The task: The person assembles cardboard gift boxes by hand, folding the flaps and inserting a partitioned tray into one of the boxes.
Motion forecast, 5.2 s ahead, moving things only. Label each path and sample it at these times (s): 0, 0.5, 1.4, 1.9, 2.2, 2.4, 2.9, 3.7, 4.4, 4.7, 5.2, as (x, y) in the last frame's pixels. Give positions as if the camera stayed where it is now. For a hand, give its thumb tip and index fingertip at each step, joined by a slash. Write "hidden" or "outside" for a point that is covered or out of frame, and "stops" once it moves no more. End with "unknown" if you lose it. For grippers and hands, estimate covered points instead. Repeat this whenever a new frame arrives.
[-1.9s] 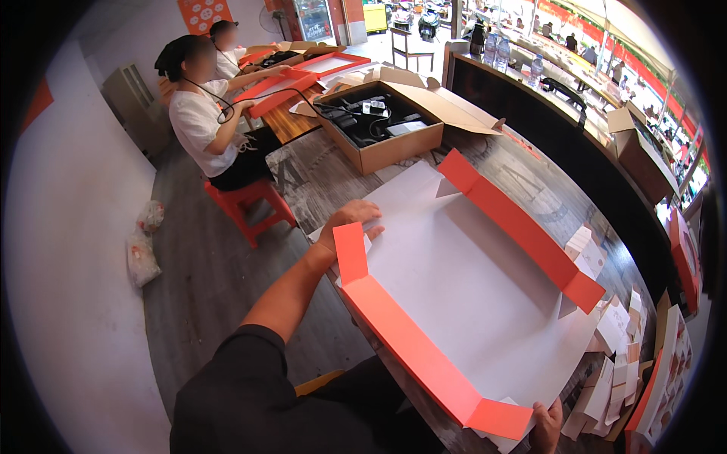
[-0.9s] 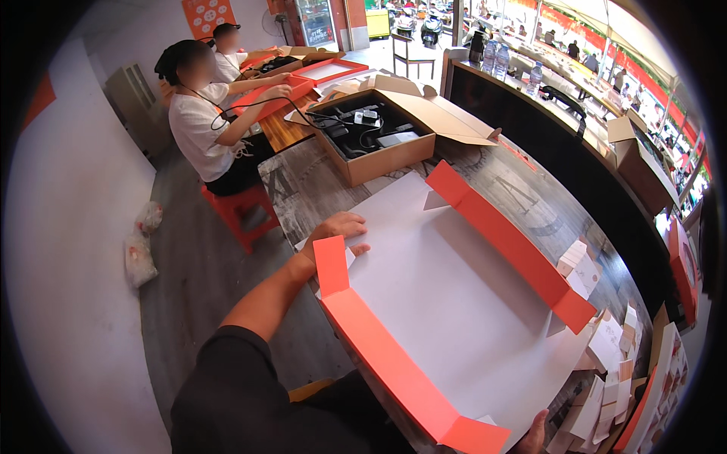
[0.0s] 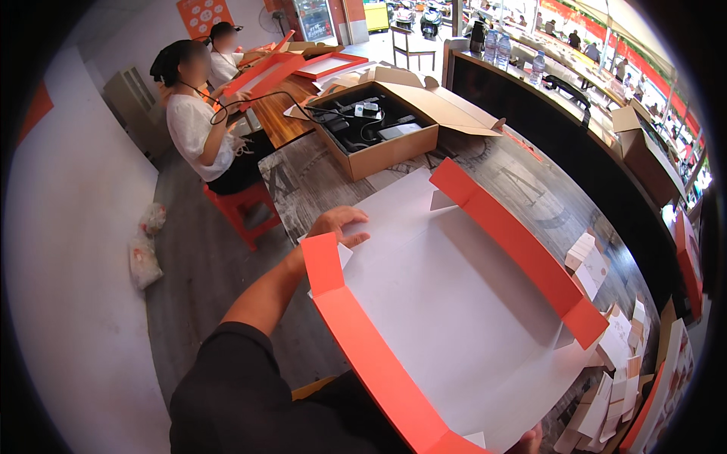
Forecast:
orange and white cardboard box blank: (441, 316) (446, 311) (447, 308) (449, 302) (449, 305) (445, 305) (448, 314) (449, 314) (434, 310) stops
left hand: (367, 237)/(363, 220) (368, 236)/(364, 217) (370, 241)/(371, 221) (369, 248)/(382, 230) (368, 248)/(384, 234) (369, 255)/(388, 234) (368, 262)/(388, 232) (356, 281)/(383, 223) (326, 195)/(338, 183) (399, 105)/(404, 82) (441, 303)/(477, 254)
right hand: (521, 423)/(522, 400) (512, 422)/(512, 405) (513, 431)/(504, 397) (515, 436)/(504, 398) (511, 430)/(502, 400) (510, 426)/(500, 395) (507, 423)/(497, 394) (509, 417)/(508, 384) (517, 405)/(525, 374) (514, 404)/(523, 372) (509, 405)/(521, 374)

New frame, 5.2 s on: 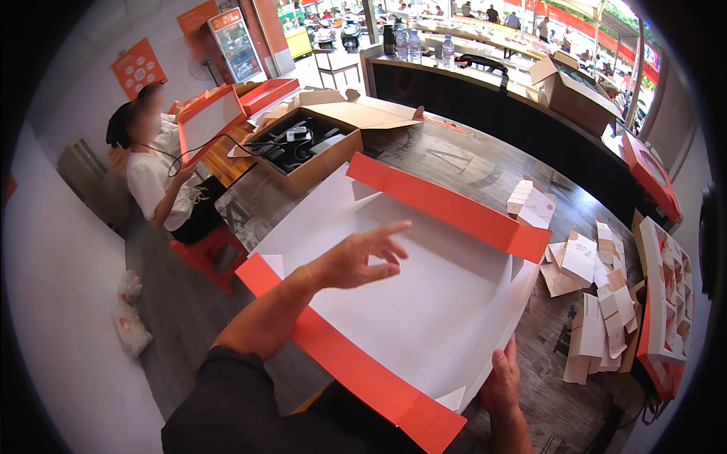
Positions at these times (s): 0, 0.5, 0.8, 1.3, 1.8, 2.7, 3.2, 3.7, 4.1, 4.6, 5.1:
orange and white cardboard box blank: (392, 289) (398, 290) (396, 288) (378, 290) (374, 284) (376, 283) (371, 281) (341, 285) (339, 276) (354, 257) (396, 275)
left hand: (393, 275)/(410, 223) (409, 241)/(426, 208) (347, 367)/(360, 331) (332, 378)/(327, 362) (313, 360)/(303, 359) (321, 377)/(331, 369) (328, 382)/(332, 364) (271, 360)/(279, 350) (252, 331)/(256, 317) (272, 282)/(259, 256) (307, 260)/(305, 244)
right hand: (496, 351)/(500, 322) (501, 350)/(505, 320) (503, 354)/(507, 326) (497, 357)/(521, 324) (508, 358)/(521, 325) (496, 353)/(515, 321) (494, 349)/(517, 318) (519, 341)/(546, 313) (508, 356)/(510, 321) (503, 357)/(508, 320) (526, 347)/(515, 334)

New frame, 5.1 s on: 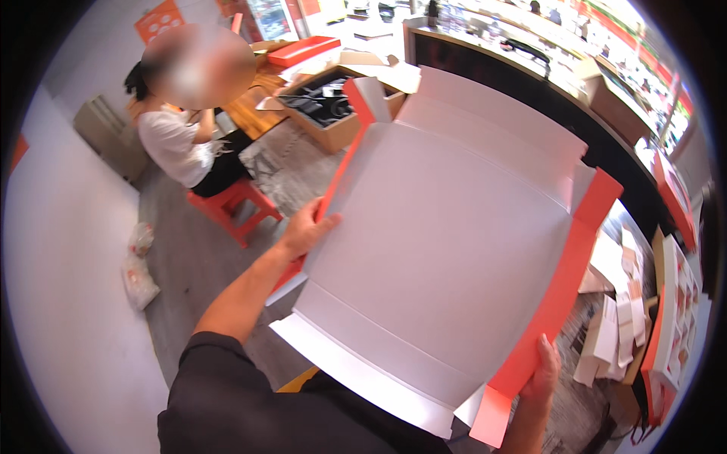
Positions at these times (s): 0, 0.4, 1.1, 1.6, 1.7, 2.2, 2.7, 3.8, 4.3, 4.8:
orange and white cardboard box blank: (432, 244) (434, 246) (430, 242) (447, 243) (453, 246) (451, 272) (446, 250) (423, 253) (427, 244) (405, 238)
left hand: (340, 217)/(336, 201) (357, 210)/(332, 180) (349, 204)/(341, 188) (332, 203)/(354, 206) (332, 206)/(355, 211) (336, 220)/(382, 237) (332, 204)/(336, 193) (346, 196)/(353, 162) (409, 252)/(425, 214) (380, 364)/(416, 343)
right hand: (545, 338)/(536, 324) (552, 334)/(537, 314) (522, 349)/(554, 311) (545, 363)/(536, 313) (545, 362)/(536, 315) (554, 367)/(522, 324) (541, 353)/(546, 316) (497, 347)/(506, 316) (476, 343)/(480, 335) (464, 352)/(470, 329)

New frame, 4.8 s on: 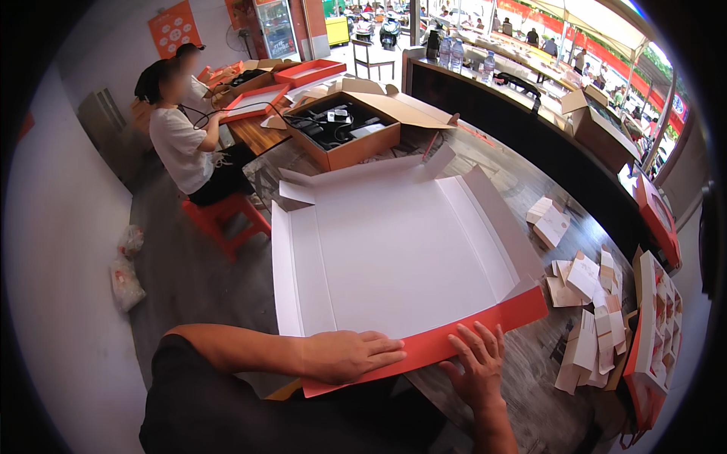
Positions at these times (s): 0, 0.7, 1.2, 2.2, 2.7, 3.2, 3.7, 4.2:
orange and white cardboard box blank: (392, 255) (398, 263) (396, 261) (388, 268) (393, 271) (397, 275) (394, 269) (395, 269)
left hand: (367, 372)/(401, 352) (334, 361)/(343, 344) (338, 344)/(335, 328) (318, 345)/(307, 327) (314, 343)/(305, 334) (307, 343)/(306, 333) (308, 346)/(311, 322) (304, 316)/(305, 285)
right hand: (447, 362)/(452, 339) (441, 358)/(455, 345) (461, 352)/(474, 345) (453, 365)/(471, 359) (494, 364)/(500, 359) (508, 374)/(505, 370) (494, 366)/(504, 343) (479, 373)/(483, 348)

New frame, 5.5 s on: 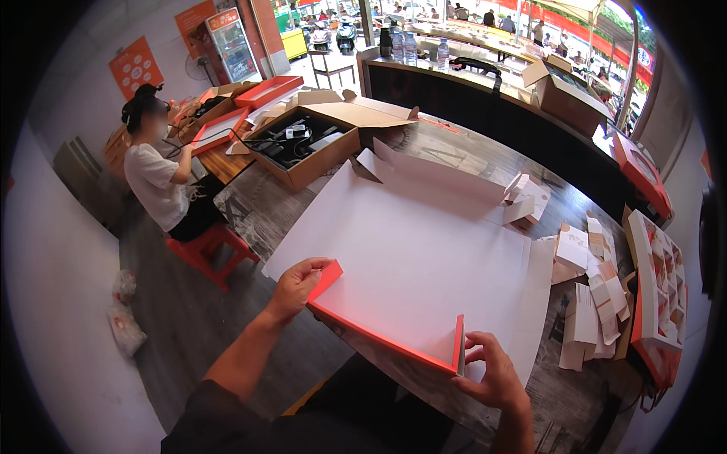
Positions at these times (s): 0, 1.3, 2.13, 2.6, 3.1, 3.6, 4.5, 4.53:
left hand: (321, 273)/(332, 262) (311, 272)/(319, 256) (311, 269)/(319, 261) (305, 268)/(308, 265) (302, 275)/(310, 267) (311, 284)/(307, 266) (421, 381)/(428, 344) (424, 383)/(433, 348)
right hand: (451, 382)/(465, 339) (451, 389)/(467, 361) (450, 378)/(464, 357) (463, 359)/(460, 354) (455, 368)/(463, 348) (446, 379)/(465, 349) (503, 372)/(536, 342) (498, 375)/(532, 343)

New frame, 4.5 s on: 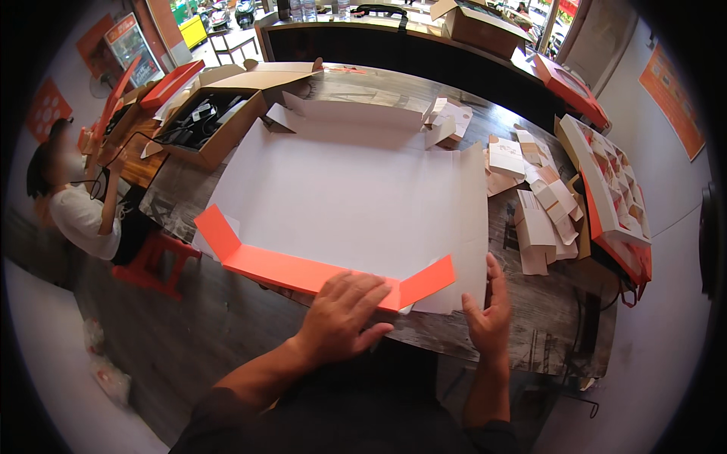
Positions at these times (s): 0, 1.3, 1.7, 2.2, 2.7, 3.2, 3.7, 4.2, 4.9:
orange and white cardboard box blank: (348, 207) (305, 205) (307, 207) (322, 222) (326, 222) (319, 219) (319, 223) (320, 221) (311, 220)
left hand: (388, 323)/(384, 284) (298, 315)/(311, 294) (274, 311)/(279, 293) (255, 314)/(262, 300) (249, 307)/(254, 294) stops
right hand: (462, 296)/(487, 256) (389, 289)/(390, 278) (348, 321)/(337, 316) (409, 291)/(414, 261) (480, 237)/(487, 211) (448, 277)/(440, 217) (459, 264)/(445, 236) (452, 236)/(450, 226) (426, 275)/(419, 232)

